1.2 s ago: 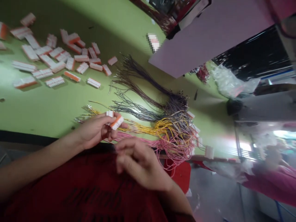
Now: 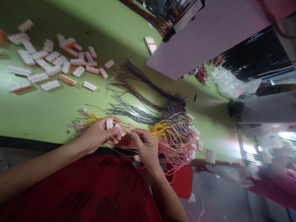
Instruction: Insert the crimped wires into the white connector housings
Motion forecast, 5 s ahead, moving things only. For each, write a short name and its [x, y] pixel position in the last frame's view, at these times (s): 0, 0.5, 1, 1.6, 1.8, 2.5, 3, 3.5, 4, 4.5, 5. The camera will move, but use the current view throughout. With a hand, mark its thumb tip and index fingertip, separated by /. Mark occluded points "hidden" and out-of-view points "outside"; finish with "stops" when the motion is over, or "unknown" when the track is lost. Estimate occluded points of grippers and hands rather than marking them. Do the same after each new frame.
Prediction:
white and orange connector housing: [120, 130] [120, 126] [120, 127] [116, 128] [113, 125] [115, 130] [120, 137] [123, 129] [120, 121] [121, 123] [122, 124]
white and orange connector housing: [110, 125] [112, 125] [112, 125] [106, 127] [104, 124] [108, 129] [114, 135] [117, 128] [113, 119] stops
pink crimped wire: [121, 154] [120, 153] [120, 152] [117, 151] [120, 152] [127, 146] [129, 157] [138, 166] [134, 139] [135, 142] [134, 142]
yellow crimped wire: hidden hidden hidden hidden hidden [125, 127] [115, 126] [107, 129] [129, 123] [130, 124] [137, 127]
left hand: [122, 127]/[119, 122] [122, 127]/[121, 120] [122, 128]/[120, 122] [121, 130]/[116, 124] [118, 128]/[114, 123] [118, 133]/[119, 126] [123, 141]/[123, 142] [127, 134]/[127, 130] [124, 122]/[124, 117] [124, 123]/[123, 117] [125, 124]/[124, 119]
right hand: [132, 132]/[130, 133] [130, 138]/[127, 141] [127, 136]/[124, 141] [121, 137]/[117, 142] [126, 128]/[122, 131] [134, 123]/[131, 125] [125, 125]/[126, 130] [121, 136]/[121, 135] [133, 123]/[130, 123] stops

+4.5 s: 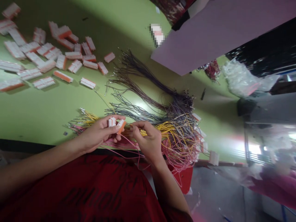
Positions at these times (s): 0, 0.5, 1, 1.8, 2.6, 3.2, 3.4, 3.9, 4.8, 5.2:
white and orange connector housing: [121, 126] [122, 126] [122, 126] [125, 124] [123, 119] [126, 122] [126, 119] [123, 113] [119, 122] [123, 114]
white and orange connector housing: [112, 123] [113, 123] [112, 124] [116, 122] [115, 118] [118, 121] [117, 118] [115, 112] [116, 123] [114, 114]
pink crimped wire: [136, 147] [135, 146] [134, 148] [137, 146] [138, 142] [139, 146] [139, 143] [135, 130] [135, 149] [134, 134]
yellow crimped wire: [130, 127] [138, 130] [137, 128] [138, 125] [142, 122] [144, 126] [145, 126] [131, 113] [132, 114] [132, 115]
gray crimped wire: hidden hidden hidden hidden [149, 115] [145, 110] [140, 120] [131, 116] [132, 108] [131, 117]
left hand: [125, 127]/[124, 119] [125, 127]/[124, 121] [125, 128]/[124, 122] [129, 125]/[129, 119] [128, 120]/[125, 116] [131, 124]/[130, 118] [130, 121]/[130, 116] [127, 115]/[125, 110] [130, 122]/[127, 123] [128, 114]/[125, 112]
right hand: [135, 126]/[131, 126] [133, 125]/[129, 126] [128, 125]/[127, 128] [131, 123]/[129, 126] [153, 111]/[152, 111] [151, 112]/[145, 108] [149, 123]/[145, 122] [134, 115]/[132, 117] [135, 112]/[132, 112] [135, 118]/[133, 121]

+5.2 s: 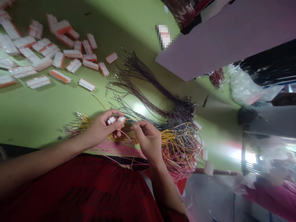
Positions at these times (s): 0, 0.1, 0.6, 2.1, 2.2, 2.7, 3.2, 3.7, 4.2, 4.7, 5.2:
pink crimped wire: [132, 143] [133, 144] [133, 149] [132, 150] [133, 150] [132, 152] [132, 151] [133, 152] [134, 144] stops
yellow crimped wire: [131, 122] [131, 122] hidden [133, 119] [134, 119] [134, 120] [134, 119] [135, 118] [135, 116] [133, 113] [133, 114]
brown crimped wire: hidden hidden hidden hidden hidden hidden hidden hidden [147, 101] [136, 95] [138, 113]
right hand: [134, 125]/[131, 128] [136, 125]/[132, 129] [131, 124]/[129, 129] [127, 122]/[127, 126] [127, 122]/[128, 127] [127, 123]/[128, 127] [127, 123]/[127, 128] [131, 120]/[130, 126] [158, 105]/[155, 105] [145, 99]/[143, 100] [142, 112]/[140, 110]

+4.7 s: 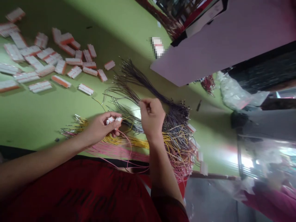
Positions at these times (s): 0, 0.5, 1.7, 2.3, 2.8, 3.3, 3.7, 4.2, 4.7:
brown crimped wire: [132, 99] [133, 115] [125, 123] [125, 124] [124, 125] [123, 123] [123, 123] [125, 122] hidden
right hand: [140, 103]/[139, 104] [137, 114]/[135, 112] [128, 124]/[124, 124] [128, 124]/[124, 127] [126, 124]/[125, 130] [122, 122]/[124, 127] [122, 123]/[122, 128] [130, 118]/[128, 123] [160, 92]/[156, 91]

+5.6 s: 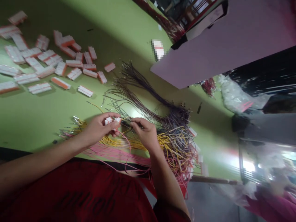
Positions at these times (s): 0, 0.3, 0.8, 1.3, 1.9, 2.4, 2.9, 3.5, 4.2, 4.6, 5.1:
white and orange connector housing: [117, 121] [118, 121] [121, 123] [125, 124] [128, 124] [126, 122] hidden hidden hidden hidden hidden
white and orange connector housing: [108, 121] [109, 120] [110, 121] [115, 124] [119, 123] [117, 121] [105, 128] [81, 122] [83, 124] [104, 144] [104, 139]
pink crimped wire: [129, 147] [130, 147] [133, 150] [135, 151] [134, 154] [132, 153] hidden hidden hidden hidden hidden
dark purple crimped wire: [129, 122] [128, 126] [127, 128] [129, 127] [132, 127] [131, 125] hidden hidden hidden hidden hidden
pink crimped wire: hidden hidden hidden hidden hidden hidden hidden [118, 149] [118, 157] [62, 212] [113, 146]
left hand: [122, 121]/[121, 117] [122, 121]/[121, 117] [124, 122]/[123, 116] [130, 126]/[126, 119] [132, 125]/[129, 119] [131, 122]/[128, 117] [118, 130]/[115, 124] [87, 124]/[88, 115] [91, 129]/[89, 118] [109, 150]/[110, 135] [107, 142]/[108, 132]
right hand: [131, 123]/[130, 123] [132, 127]/[128, 129] [130, 127]/[127, 133] [131, 129]/[130, 137] [134, 129]/[132, 134] [131, 128]/[129, 129] [202, 158]/[201, 158] [126, 153]/[122, 152] [127, 161]/[122, 160] [80, 216]/[76, 200] [118, 149]/[112, 150]

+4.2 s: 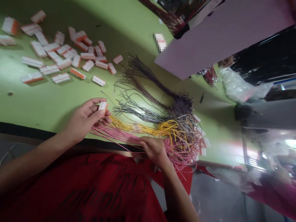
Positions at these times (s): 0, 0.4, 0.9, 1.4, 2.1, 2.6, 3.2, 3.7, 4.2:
white and orange connector housing: [103, 107] [123, 123] [120, 122] [121, 123] [118, 124] [114, 122] [126, 123] [128, 124] [128, 122]
pink crimped wire: [132, 139] [100, 168] [128, 128] [122, 145] [122, 132] [129, 138] [135, 138] [138, 142] [139, 140]
yellow crimped wire: [109, 99] [109, 99] [109, 99] [109, 99] [109, 99] [117, 98] [133, 126] stops
left hand: [110, 111]/[107, 103] [129, 126]/[126, 116] [124, 122]/[122, 117] [124, 123]/[120, 118] [123, 126]/[118, 122] [120, 123]/[116, 121] [129, 123]/[126, 120] [132, 123]/[127, 120] [132, 122]/[128, 120]
right hand: [141, 141]/[136, 142] [114, 171]/[109, 161] [133, 130]/[128, 131] [127, 133]/[124, 138] [121, 133]/[118, 140] [116, 98]/[115, 102] [137, 126]/[132, 126] [139, 124]/[136, 127] [138, 124]/[134, 126]

